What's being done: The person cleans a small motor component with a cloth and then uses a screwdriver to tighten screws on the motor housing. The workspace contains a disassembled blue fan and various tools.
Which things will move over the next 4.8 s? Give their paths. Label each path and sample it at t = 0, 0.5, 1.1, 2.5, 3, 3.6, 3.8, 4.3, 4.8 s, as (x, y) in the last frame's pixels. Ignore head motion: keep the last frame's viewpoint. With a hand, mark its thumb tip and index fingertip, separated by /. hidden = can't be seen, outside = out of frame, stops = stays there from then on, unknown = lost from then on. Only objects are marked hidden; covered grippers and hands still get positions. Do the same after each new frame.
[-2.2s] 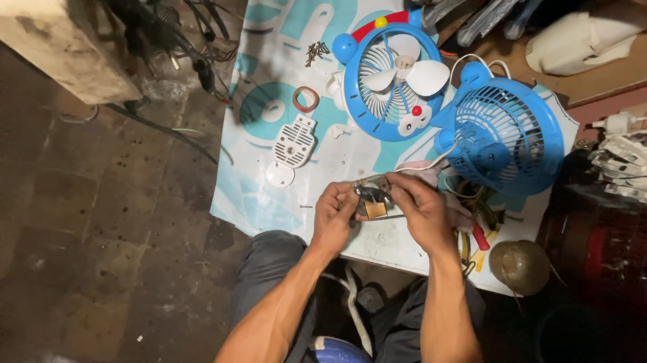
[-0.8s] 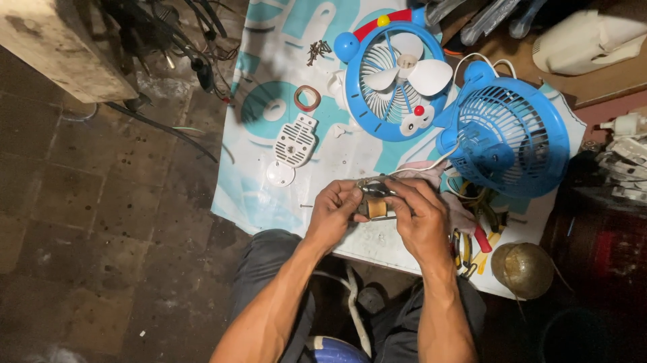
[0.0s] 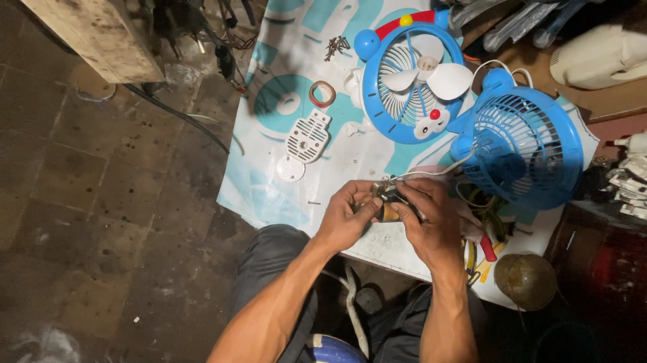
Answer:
small metal fan motor: (387, 199) (389, 194) (388, 190) (387, 194) (380, 189) (365, 177) (364, 179) (367, 181) (375, 186)
long red-handled screwdriver: (404, 221) (404, 221) (404, 221) (404, 221) (404, 221) (419, 222) (416, 221) (416, 237) (411, 238)
left hand: (379, 200)/(379, 189) (379, 197)/(378, 183) (376, 197)/(376, 180) (388, 206)/(378, 182) (382, 199)/(369, 179) (365, 188)/(349, 169) (369, 190)/(353, 169) (372, 194)/(357, 172) (378, 199)/(366, 177)
right hand: (392, 199)/(398, 181) (399, 202)/(409, 190) (400, 198)/(402, 205) (397, 203)/(407, 183) (407, 201)/(417, 181) (413, 220)/(412, 215) (410, 221)/(409, 218) (407, 229)/(399, 219) (392, 232)/(400, 231)

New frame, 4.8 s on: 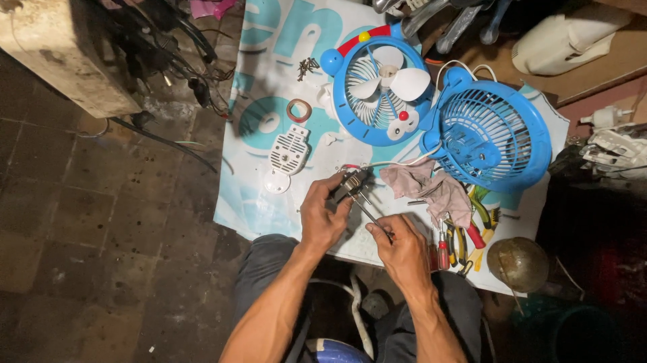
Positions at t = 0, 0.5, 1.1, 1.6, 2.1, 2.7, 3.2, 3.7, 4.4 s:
small metal fan motor: (350, 186) (353, 188) (357, 193) (360, 194) (364, 196) (365, 197) (366, 198) stops
long red-handled screwdriver: (380, 226) (380, 227) (375, 233) (378, 233) (382, 236) (384, 244) (386, 240) stops
left hand: (354, 197)/(340, 178) (355, 200)/(345, 181) (360, 204)/(352, 185) (364, 206)/(355, 186) (366, 208)/(359, 189) (367, 209)/(361, 190) stops
right hand: (371, 226)/(379, 224) (376, 224)/(374, 230) (372, 231)/(367, 239) (372, 228)/(369, 236) (375, 229)/(372, 238) (378, 226)/(369, 236) (363, 235)/(380, 229) (369, 233)/(383, 230) (378, 226)/(376, 240)

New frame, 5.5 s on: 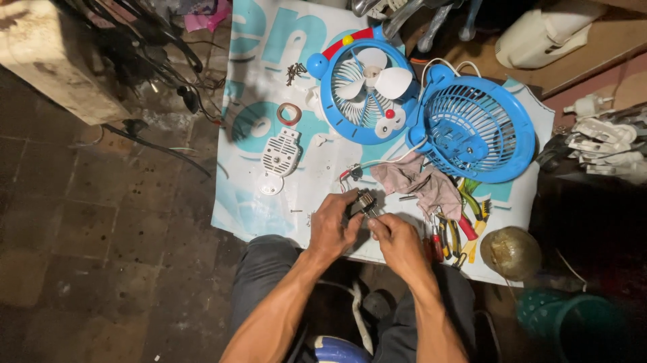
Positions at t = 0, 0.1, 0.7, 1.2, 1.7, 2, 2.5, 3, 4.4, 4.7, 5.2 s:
small metal fan motor: (362, 203) (367, 209) (387, 232) (358, 212) (358, 211) (355, 209) (347, 220) (337, 241) stops
long red-handled screwdriver: (382, 232) (386, 237) (413, 267) (391, 259) (387, 255) (387, 258) (371, 281) (359, 298) (360, 300) stops
left hand: (361, 214)/(357, 195) (364, 218)/(360, 199) (383, 245)/(380, 223) (362, 222)/(354, 203) (358, 222)/(352, 203) (353, 220)/(349, 200) (343, 231)/(340, 209) (326, 255)/(331, 231) (331, 251)/(334, 230) stops
right hand: (373, 221)/(372, 230) (377, 228)/(377, 233) (407, 275)/(415, 261) (388, 279)/(389, 254) (384, 275)/(383, 250) (383, 269)/(385, 250) (371, 273)/(362, 281) (360, 290)/(348, 298) (357, 288)/(353, 288) (366, 282)/(349, 299) (363, 286)/(347, 301)

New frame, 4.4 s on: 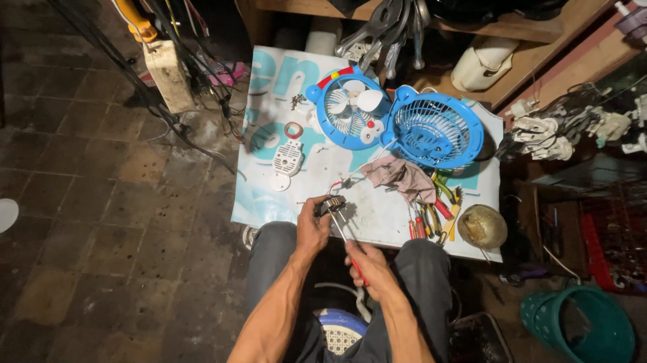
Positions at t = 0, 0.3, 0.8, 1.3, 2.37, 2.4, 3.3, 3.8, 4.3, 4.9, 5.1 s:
right hand: (348, 241)/(345, 246) (355, 241)/(343, 256) (352, 242)/(341, 256) (357, 242)/(344, 251) (344, 246)/(345, 257) (344, 245)/(343, 264) (338, 251)/(347, 247) (354, 237)/(347, 246) (357, 241)/(344, 242) (352, 236)/(349, 246) (347, 244)/(343, 246)

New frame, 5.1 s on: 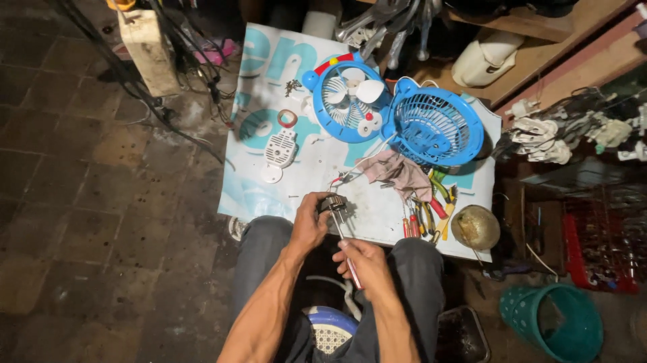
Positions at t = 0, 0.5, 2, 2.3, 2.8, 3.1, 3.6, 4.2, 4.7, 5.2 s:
small metal fan motor: (334, 204) (330, 197) (344, 191) (323, 173) (325, 174) (332, 178) (332, 180) (339, 187) stops
long red-handled screwdriver: (347, 254) (371, 237) (370, 211) (375, 215) (367, 202) (354, 203) (358, 206) (362, 210) (361, 214) (366, 225)
left hand: (324, 213)/(329, 196) (330, 205)/(323, 184) (355, 195)/(345, 181) (307, 164)/(312, 168) (341, 176)/(322, 170) (350, 184)/(326, 178) (343, 192)/(329, 180) (347, 199)/(335, 184) stops
right hand: (342, 243)/(337, 245) (349, 219)/(357, 215) (357, 185)/(354, 193) (374, 204)/(371, 200) (362, 208)/(367, 191) (352, 212)/(352, 197) (354, 213)/(356, 202) (359, 210)/(362, 210) (351, 207)/(358, 213) (352, 204)/(352, 214)

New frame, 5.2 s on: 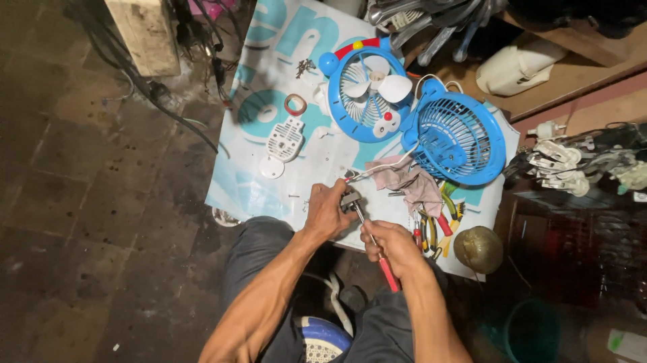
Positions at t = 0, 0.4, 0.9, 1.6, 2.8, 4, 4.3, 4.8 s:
small metal fan motor: (350, 200) (348, 199) (350, 199) (351, 202) (306, 171) (315, 175) (332, 180) (344, 178)
long red-handled screwdriver: (377, 247) (374, 241) (375, 233) (380, 248) hidden (388, 207) stops
left hand: (356, 216)/(346, 197) (350, 214)/(342, 195) (354, 217)/(343, 195) (354, 218)/(347, 197) (288, 164)/(310, 158) (302, 180)/(322, 170) (321, 177)/(330, 164) (353, 181)/(343, 165)
right hand: (364, 221)/(363, 232) (364, 219)/(361, 231) (363, 217)/(371, 228) (364, 215)/(364, 229) (328, 164)/(329, 159) (318, 194)/(324, 187) (321, 197)/(345, 176) (350, 192)/(359, 182)

